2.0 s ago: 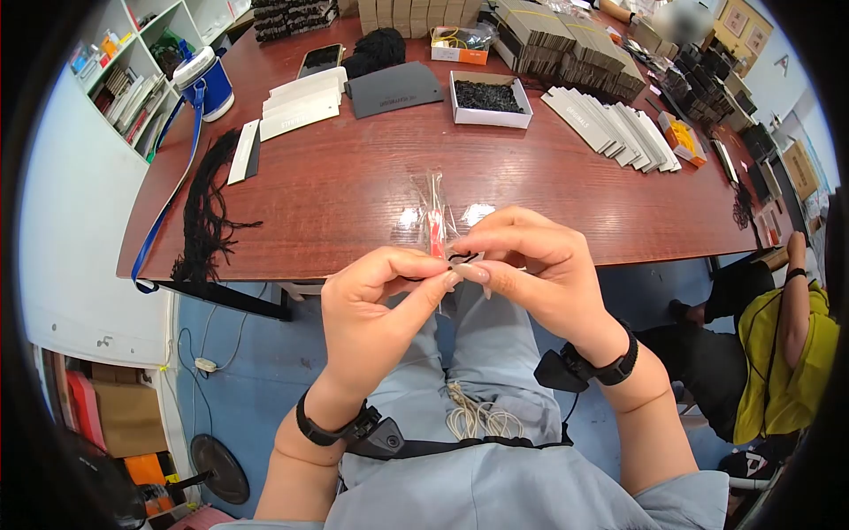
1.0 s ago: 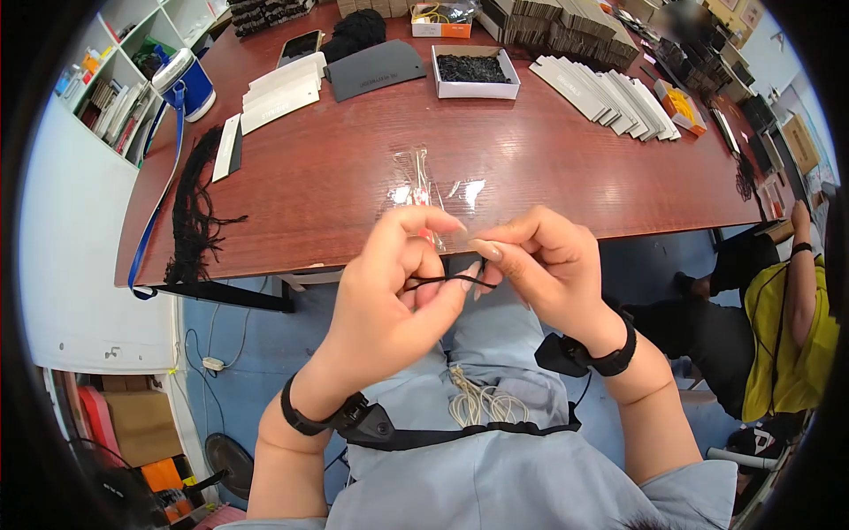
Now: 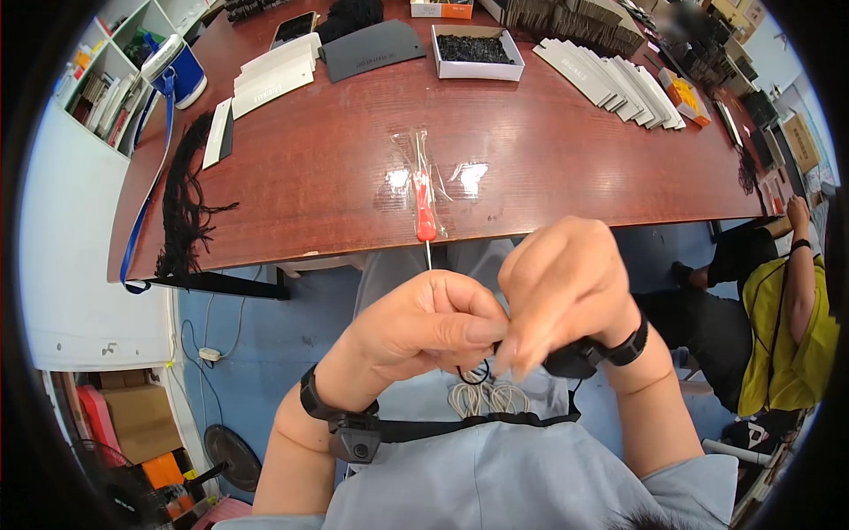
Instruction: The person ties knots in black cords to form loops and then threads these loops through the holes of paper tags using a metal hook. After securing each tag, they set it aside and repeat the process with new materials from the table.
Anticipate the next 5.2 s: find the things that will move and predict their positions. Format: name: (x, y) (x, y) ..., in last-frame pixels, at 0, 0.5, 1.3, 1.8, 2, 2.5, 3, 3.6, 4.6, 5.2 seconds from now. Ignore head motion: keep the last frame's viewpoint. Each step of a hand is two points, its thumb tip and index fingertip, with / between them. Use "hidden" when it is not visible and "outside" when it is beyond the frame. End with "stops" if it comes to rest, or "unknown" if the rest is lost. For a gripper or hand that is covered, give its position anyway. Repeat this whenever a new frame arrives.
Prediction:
black cord: (478, 368) (502, 285) (488, 262) (495, 271) (495, 271) (490, 273) (487, 267) (487, 256) (481, 280) (513, 269)
left hand: (488, 327)/(500, 336) (465, 304)/(473, 288) (450, 280)/(455, 260) (459, 285)/(465, 266) (458, 285)/(463, 266) (454, 286)/(459, 267) (457, 283)/(455, 265) (452, 300)/(463, 252) (470, 340)/(488, 261) (451, 297)/(467, 285)
right hand: (527, 357)/(513, 349) (551, 208)/(496, 233) (513, 264)/(489, 236) (514, 262)/(497, 251) (512, 264)/(494, 253) (506, 280)/(482, 247) (514, 268)/(493, 248) (526, 253)/(507, 231) (498, 272)/(484, 248) (568, 248)/(563, 249)

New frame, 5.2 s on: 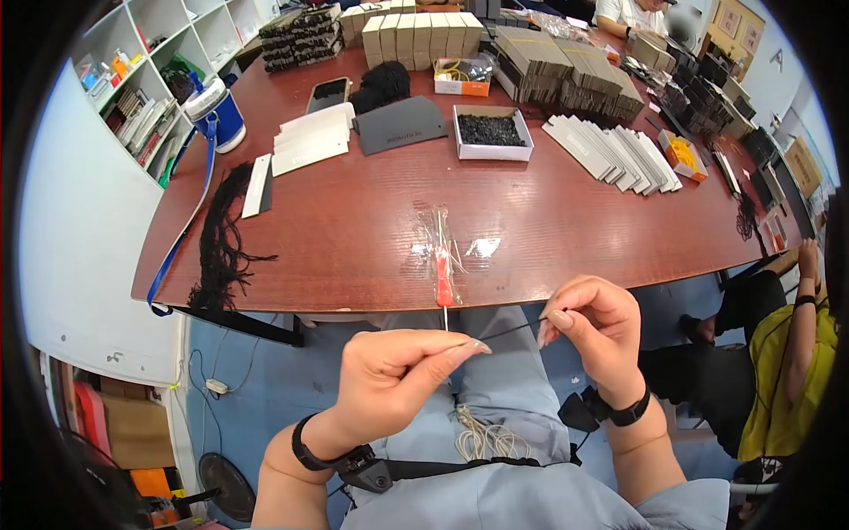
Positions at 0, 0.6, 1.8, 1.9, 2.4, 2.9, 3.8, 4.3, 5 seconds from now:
black cord: (511, 330) (489, 347) (548, 325) (552, 324) (545, 325) (542, 325) (524, 334) (509, 347) (495, 355)
off-white paper tag: hidden hidden (419, 131) (419, 130) (424, 139) (421, 138) (436, 356) (443, 356) (444, 359)
left hand: (463, 350)/(476, 341) (476, 355)/(482, 342) (401, 145)/(403, 123) (400, 143)/(403, 122) (403, 145)/(408, 126) (400, 145)/(404, 124) (431, 365)/(440, 360) (445, 366)/(454, 362) (449, 369)/(459, 358)
right hand: (555, 313)/(551, 314) (490, 370)/(471, 349) (569, 329)/(548, 346) (573, 328)/(551, 344) (564, 331)/(543, 348) (560, 332)/(540, 346) (543, 339)/(524, 355) (528, 351)/(509, 367) (515, 358)/(496, 372)

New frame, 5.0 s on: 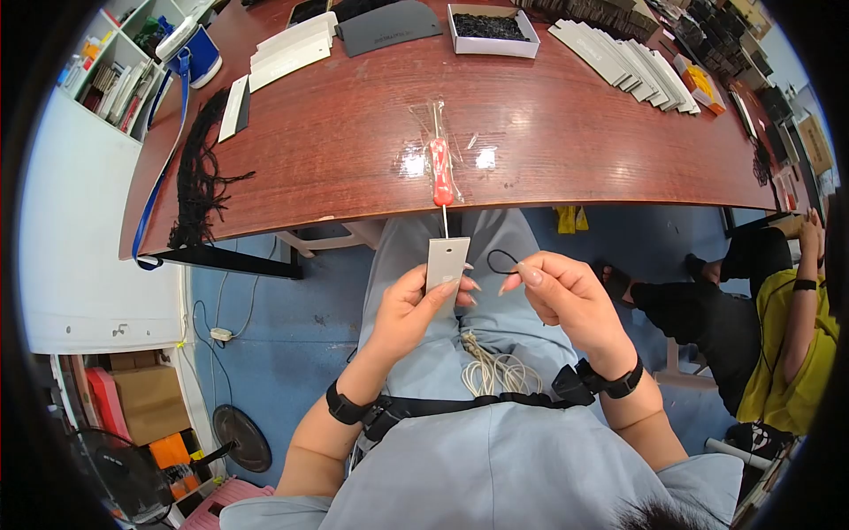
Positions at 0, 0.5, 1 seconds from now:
black cord: (505, 264) (496, 274) (471, 231)
off-white paper tag: (444, 272) (443, 258) (445, 249)
left hand: (450, 284)/(462, 271) (448, 268)/(460, 257) (445, 260)/(458, 249)
right hand: (530, 268)/(507, 286) (519, 279)/(497, 298) (494, 228)/(480, 247)

